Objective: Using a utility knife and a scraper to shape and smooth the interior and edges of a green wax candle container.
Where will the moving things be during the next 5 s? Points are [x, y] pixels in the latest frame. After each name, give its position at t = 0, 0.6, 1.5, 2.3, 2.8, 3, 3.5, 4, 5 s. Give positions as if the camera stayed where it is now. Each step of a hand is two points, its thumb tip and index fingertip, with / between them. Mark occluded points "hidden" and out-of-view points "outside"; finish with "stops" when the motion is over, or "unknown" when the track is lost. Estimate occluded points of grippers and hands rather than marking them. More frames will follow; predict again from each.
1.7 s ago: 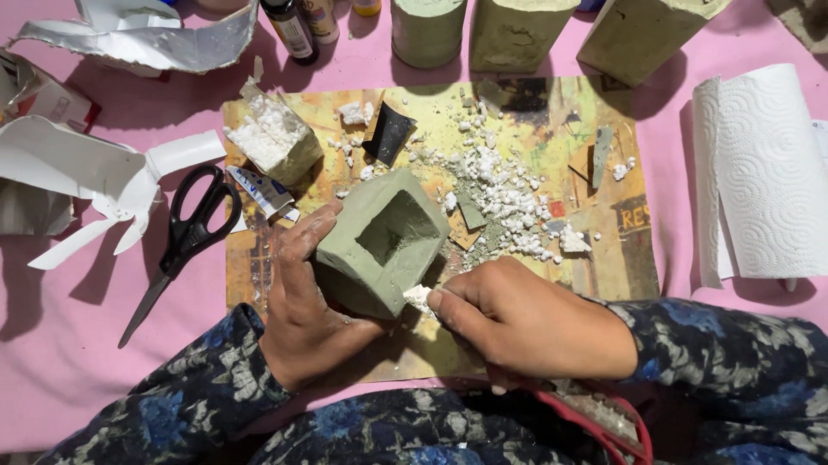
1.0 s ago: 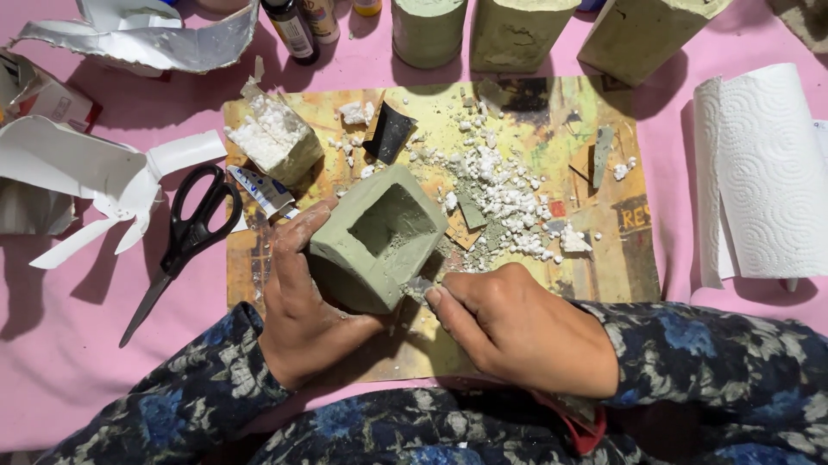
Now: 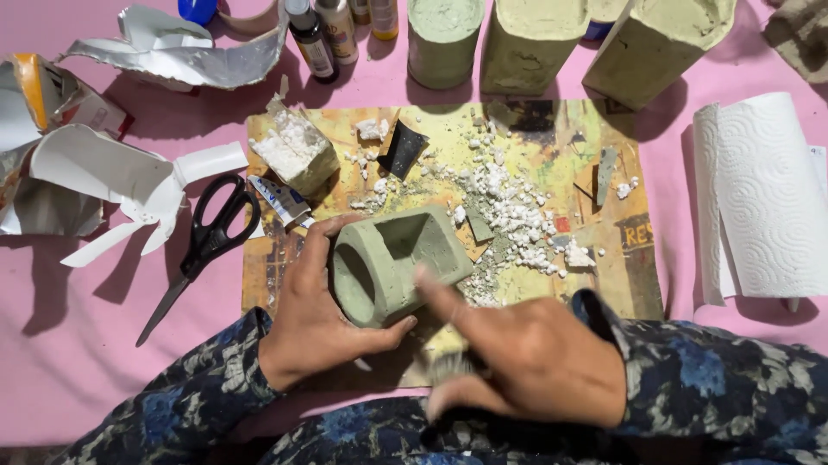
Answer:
green candle container with rectangular recess: [399, 265] [393, 266] [409, 320] [421, 302] [423, 296] stops
red-handled utility knife: [453, 367] [481, 277] [521, 208] [466, 279] [464, 273] [463, 269] stops
left hand: [402, 326]/[362, 219] [395, 328]/[368, 216] [369, 324]/[457, 257] [423, 309]/[465, 230] [429, 309]/[463, 227] stops
right hand: [437, 413]/[425, 274] [481, 313]/[501, 297] [486, 217]/[522, 239] [477, 293]/[508, 299] [469, 287]/[499, 291] [469, 284]/[495, 290] [469, 281]/[496, 285] stops

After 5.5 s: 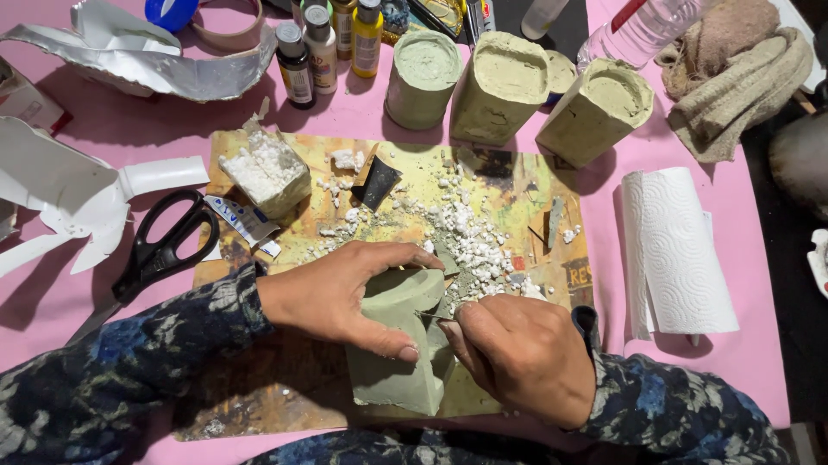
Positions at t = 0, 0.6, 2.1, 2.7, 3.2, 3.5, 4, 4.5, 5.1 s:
red-handled utility knife: [439, 314] [439, 314] [439, 317] [435, 316] [437, 313] [439, 312] [436, 314] [436, 315] [464, 297]
left hand: [406, 355]/[439, 271] [406, 354]/[440, 272] [406, 355]/[438, 271] [403, 357]/[439, 272] [403, 355]/[438, 274] [401, 355]/[437, 274] [402, 355]/[437, 271] [404, 356]/[437, 270] [376, 347]/[428, 271]
right hand: [448, 330]/[477, 335] [449, 331]/[477, 333] [449, 333]/[477, 332] [443, 332]/[473, 333] [448, 328]/[476, 335] [446, 330]/[478, 336] [442, 333]/[471, 339] [441, 336]/[473, 339] [472, 312]/[501, 326]

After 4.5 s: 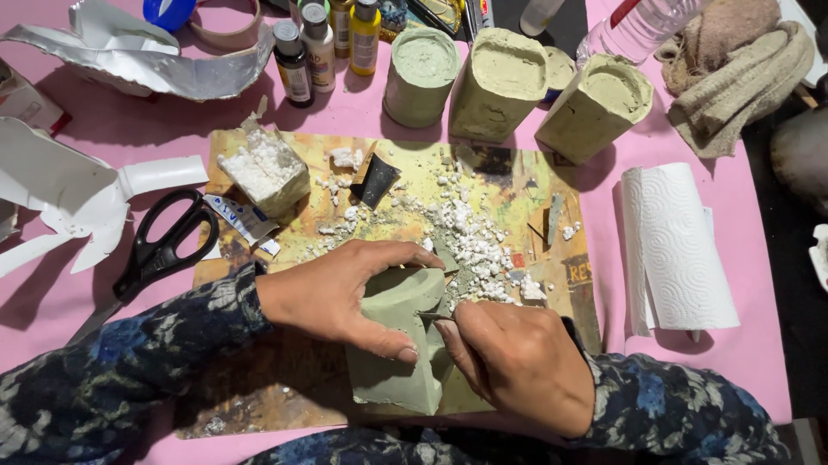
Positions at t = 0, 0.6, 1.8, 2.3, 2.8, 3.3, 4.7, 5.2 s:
green candle container with rectangular recess: [399, 341] [386, 338] [357, 353] [403, 334] [416, 313] [422, 321] stops
red-handled utility knife: [437, 314] [465, 296] [456, 272] [527, 368] [451, 300] [449, 310] stops
left hand: [405, 356]/[438, 270] [377, 346]/[429, 270] [289, 380]/[401, 290] [357, 380]/[407, 274] [394, 357]/[405, 254] [384, 367]/[424, 271] [391, 364]/[430, 279] [392, 367]/[432, 281]
right hand: [441, 335]/[474, 339] [473, 312]/[503, 325] [463, 284]/[484, 292] [475, 290]/[494, 308] [457, 321]/[475, 335] [454, 333]/[470, 339] [457, 330]/[476, 339] [455, 334]/[479, 340]

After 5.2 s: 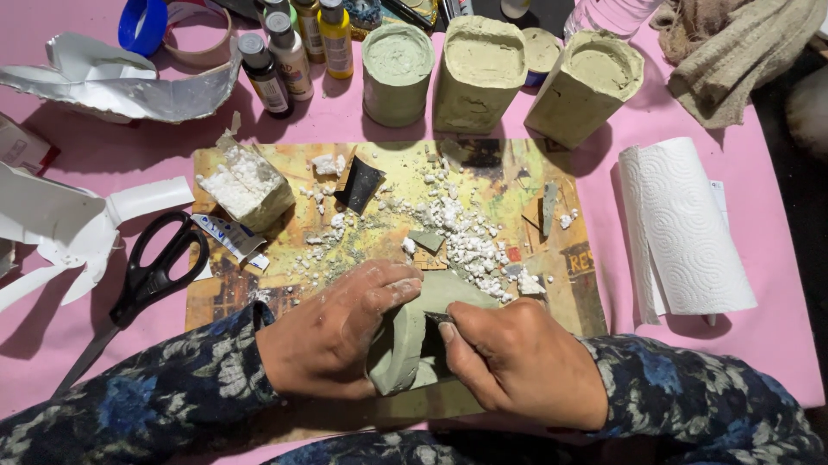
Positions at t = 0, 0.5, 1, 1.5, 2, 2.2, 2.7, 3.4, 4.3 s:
green candle container with rectangular recess: [417, 331] [416, 329] [416, 329] [416, 329] [416, 329] [415, 329] [416, 330] [415, 327] [382, 319]
red-handled utility knife: [439, 318] [439, 328] [439, 318] [438, 320] [437, 315] [442, 312] [441, 314] [438, 315] [467, 283]
left hand: [388, 374]/[417, 287] [387, 373]/[414, 284] [388, 376]/[416, 286] [388, 375]/[416, 287] [389, 373]/[415, 283] [392, 374]/[415, 285] [393, 371]/[416, 282] [388, 371]/[415, 279] [346, 360]/[403, 269]
right hand: [445, 338]/[470, 342] [446, 348]/[468, 354] [442, 339]/[467, 345] [444, 344]/[466, 346] [441, 340]/[463, 344] [445, 333]/[468, 342] [446, 338]/[469, 342] [445, 340]/[467, 342] [457, 310]/[493, 300]

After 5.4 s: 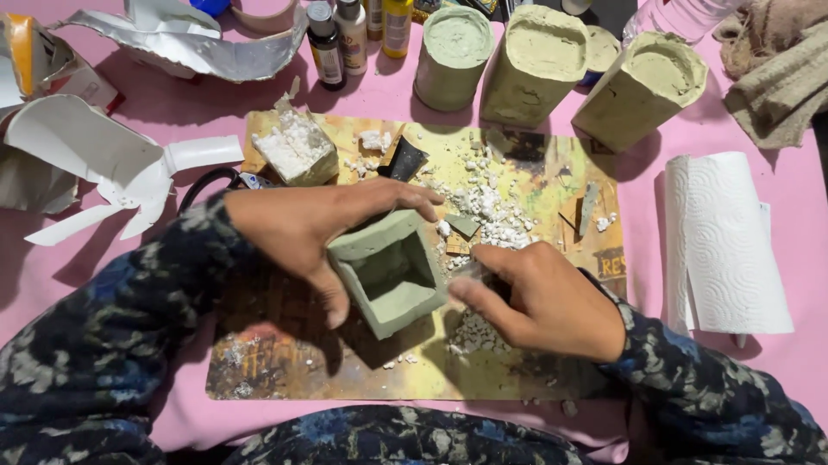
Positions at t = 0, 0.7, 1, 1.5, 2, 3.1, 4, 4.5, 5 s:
red-handled utility knife: [471, 270] [517, 352] [519, 352] [523, 359] [526, 363] [526, 364] [450, 268] [464, 251] [458, 290]
left hand: [337, 321]/[440, 215] [346, 331]/[444, 226] [347, 332]/[443, 227] [347, 332]/[443, 227] [352, 333]/[445, 227] [353, 333]/[447, 226] [353, 333]/[447, 226] [342, 317]/[440, 221] [342, 318]/[436, 221]
right hand: [460, 287]/[489, 293] [458, 265]/[478, 290] [455, 267]/[478, 289] [449, 280]/[468, 299] [453, 278]/[472, 299] [454, 281]/[470, 300] [451, 287]/[471, 299] [465, 267]/[483, 280] [450, 305]/[430, 289]

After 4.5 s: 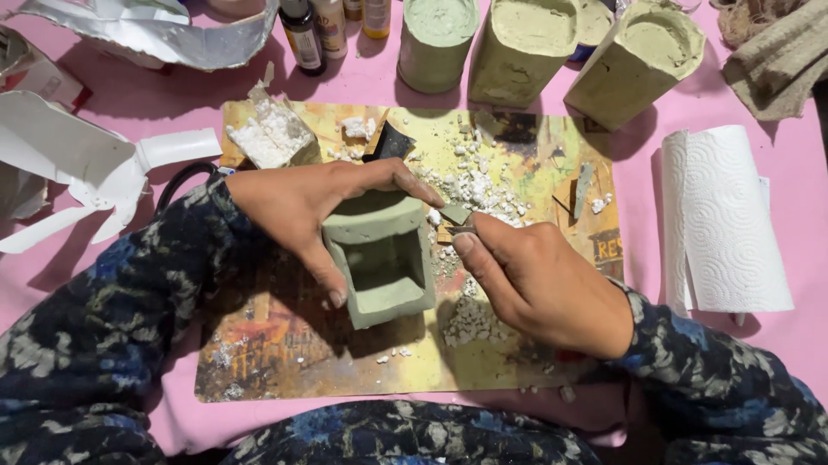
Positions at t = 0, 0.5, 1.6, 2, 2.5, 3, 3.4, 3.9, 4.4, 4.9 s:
red-handled utility knife: [461, 230] [454, 270] [478, 233] [456, 226] [576, 209] [574, 207] [576, 214] [450, 214] stops
left hand: [337, 302]/[435, 200] [336, 303]/[430, 199] [336, 307]/[430, 203] [348, 309]/[434, 201] stops
right hand: [461, 246]/[481, 259] [447, 285]/[425, 269] [478, 252]/[500, 252] [461, 228]/[484, 231] [464, 242]/[483, 232] [454, 236]/[482, 230] [448, 232]/[487, 234] [450, 231]/[477, 236] [447, 236]/[476, 242] [448, 239]/[471, 245]

